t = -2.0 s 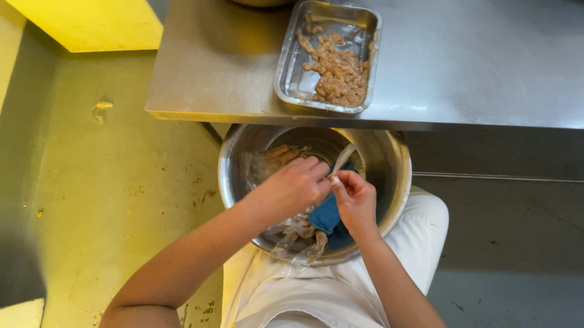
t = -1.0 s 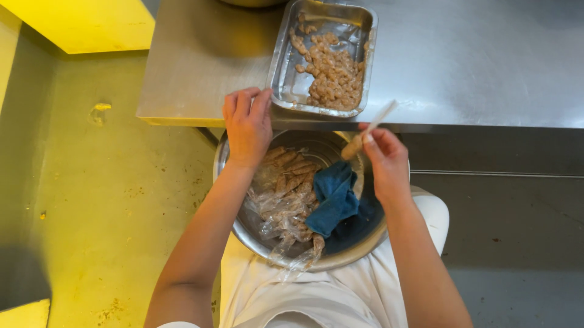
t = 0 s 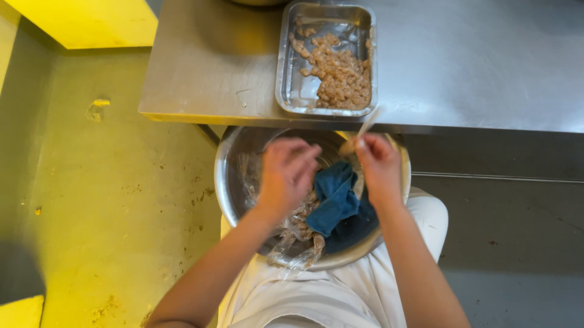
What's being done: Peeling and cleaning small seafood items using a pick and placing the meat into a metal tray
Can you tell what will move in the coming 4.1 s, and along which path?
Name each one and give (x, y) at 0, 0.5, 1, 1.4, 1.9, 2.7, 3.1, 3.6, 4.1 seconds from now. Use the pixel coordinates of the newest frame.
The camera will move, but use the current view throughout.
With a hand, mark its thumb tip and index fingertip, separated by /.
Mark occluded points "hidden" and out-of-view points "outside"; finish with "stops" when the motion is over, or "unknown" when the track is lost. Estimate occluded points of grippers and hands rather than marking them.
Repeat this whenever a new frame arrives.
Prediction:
blue cloth: (333, 198) (333, 198) (333, 198) (333, 198) (345, 192) (327, 204) stops
small meat piece in clear casing: (351, 144) (340, 221) (339, 217) (347, 228) (339, 203) hidden hidden hidden hidden
small meat piece in clear casing: hidden hidden hidden hidden hidden hidden (334, 205) (329, 226) (327, 217)
left hand: (315, 161)/(321, 147) (338, 230)/(337, 227) (338, 216)/(339, 211) (326, 226)/(327, 214) (335, 192)/(334, 189) (304, 120)/(307, 91) (333, 177)/(344, 181) (310, 154)/(316, 168) (328, 211)/(327, 201)
right hand: (358, 139)/(355, 137) (344, 224)/(346, 215) (345, 218)/(342, 210) (351, 212)/(342, 211) (338, 210)/(336, 211) (311, 250)/(314, 257) (331, 189)/(326, 194) (336, 213)/(325, 213) (326, 208)/(327, 214)

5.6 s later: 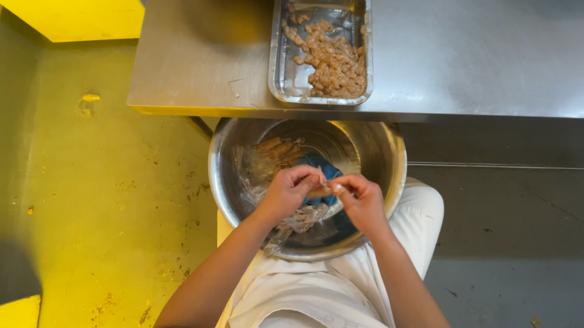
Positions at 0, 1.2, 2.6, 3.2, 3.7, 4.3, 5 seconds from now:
small meat piece in clear casing: (321, 190) (327, 207) (310, 174) hidden hidden hidden hidden
small meat piece in clear casing: hidden hidden hidden (330, 203) (326, 219) (325, 207) (379, 202)
left hand: (321, 175)/(324, 178) (326, 207)/(327, 203) (313, 185)/(316, 162) (325, 215)/(328, 205) (309, 148)/(318, 165) (322, 197)/(322, 189) (271, 111)/(295, 75)
right hand: (331, 186)/(330, 182) (329, 209)/(331, 200) (324, 181)/(318, 174) (323, 202)/(322, 198) (329, 195)/(323, 200) (325, 198)/(321, 198) (381, 197)/(372, 200)

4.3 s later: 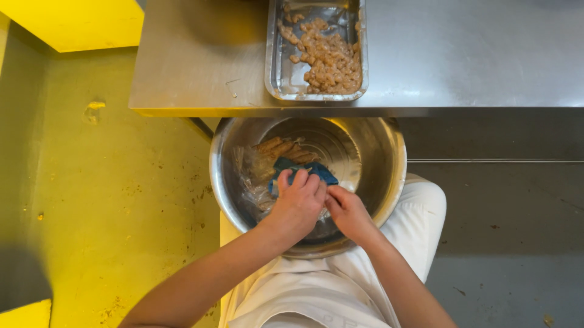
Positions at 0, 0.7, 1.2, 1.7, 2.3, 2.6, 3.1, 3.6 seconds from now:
small meat piece in clear casing: (324, 206) (376, 198) (314, 170) (321, 202) (322, 207) (321, 222) (329, 219) (328, 185)
left hand: (321, 195)/(321, 187) (267, 112)/(289, 76) (323, 182)/(330, 190) (323, 188)/(324, 178) (321, 216)/(318, 216) (317, 223)/(318, 218) (323, 193)/(324, 187) (325, 177)/(325, 174)
right hand: (324, 197)/(320, 197) (379, 193)/(370, 196) (335, 169)/(331, 167) (324, 197)/(324, 192) (328, 210)/(327, 203) (322, 220)/(327, 213) (330, 203)/(323, 203) (331, 185)/(328, 187)

